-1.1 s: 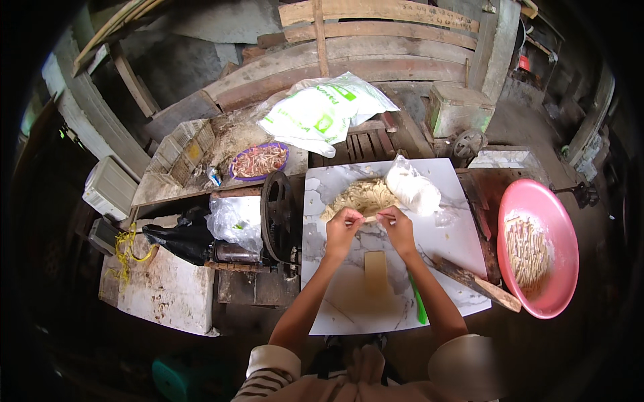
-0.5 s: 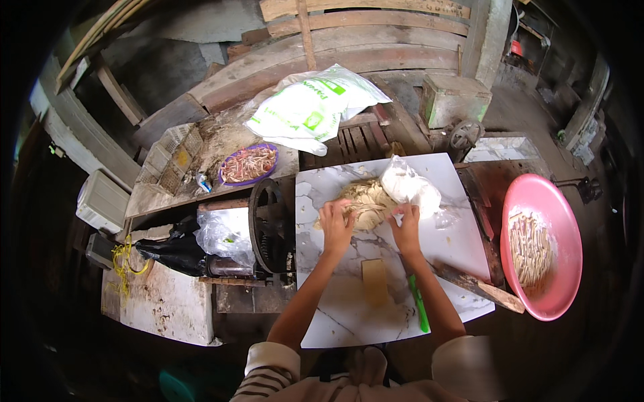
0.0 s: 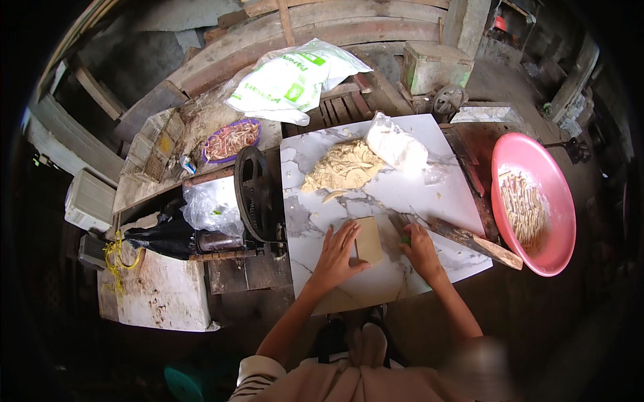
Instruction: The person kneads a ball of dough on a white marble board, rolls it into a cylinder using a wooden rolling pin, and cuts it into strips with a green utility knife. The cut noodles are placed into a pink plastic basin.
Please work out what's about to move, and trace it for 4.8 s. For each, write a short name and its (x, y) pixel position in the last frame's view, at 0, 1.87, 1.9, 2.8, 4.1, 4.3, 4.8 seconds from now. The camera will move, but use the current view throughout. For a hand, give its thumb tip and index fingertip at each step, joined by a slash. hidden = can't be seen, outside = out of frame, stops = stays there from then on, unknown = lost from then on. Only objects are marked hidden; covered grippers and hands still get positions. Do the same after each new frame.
green-handled knife: (406, 238) (414, 246) (414, 246) (404, 215) hidden hidden (400, 222)
thin dough trimming: hidden (371, 256) (371, 256) (358, 266) (353, 175) (348, 174) hidden
left hand: (368, 265)/(358, 226) (366, 263)/(359, 233) (366, 263)/(359, 233) (367, 269)/(357, 258) (351, 180)/(345, 173) (347, 176)/(333, 170) (361, 214)/(356, 193)
right hand: (403, 243)/(407, 229) (397, 257)/(391, 251) (398, 257)/(392, 251) (400, 215)/(404, 207) (357, 177)/(359, 172) (354, 176)/(368, 164) (398, 223)/(408, 204)

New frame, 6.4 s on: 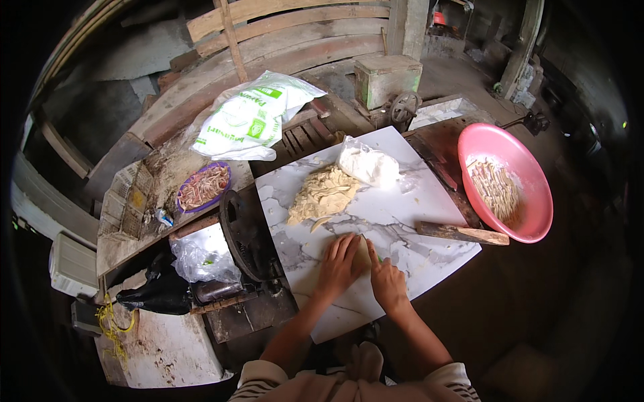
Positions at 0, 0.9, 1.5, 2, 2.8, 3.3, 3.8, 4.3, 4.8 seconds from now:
green-handled knife: (377, 264) (379, 267) (383, 280) (389, 296) (373, 261) (374, 262) (375, 268) (378, 281) (382, 296)
right hand: (381, 275)/(373, 240) (379, 281)/(373, 245) (384, 292)/(378, 258) (390, 310)/(385, 276) (375, 276)/(369, 239) (374, 276)/(367, 240) (376, 282)/(371, 246) (379, 294)/(375, 258) (383, 309)/(380, 274)

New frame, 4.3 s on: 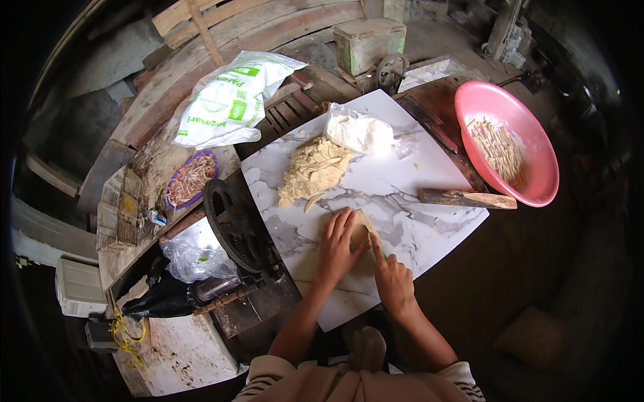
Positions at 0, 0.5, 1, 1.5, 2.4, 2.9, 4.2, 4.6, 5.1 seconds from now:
green-handled knife: (383, 257) (389, 273) (387, 254) (375, 238) (377, 253) (385, 270) (372, 244) (374, 252) (381, 268)
right hand: (386, 271)/(377, 233) (391, 287)/(385, 250) (390, 272)/(382, 235) (376, 255)/(366, 217) (379, 267)/(370, 230) (385, 281)/(378, 245) (375, 258)/(365, 219) (372, 266)/(365, 229) (382, 282)/(373, 243)

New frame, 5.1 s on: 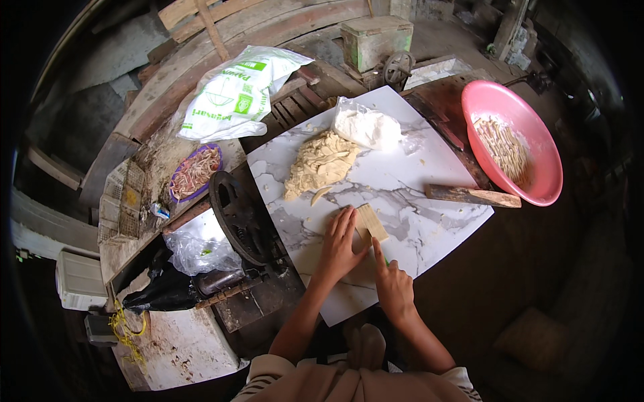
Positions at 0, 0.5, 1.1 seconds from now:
green-handled knife: (386, 263) (392, 277) (375, 239)
right hand: (387, 277)/(379, 238) (395, 295)/(389, 257) (373, 251)/(369, 214)

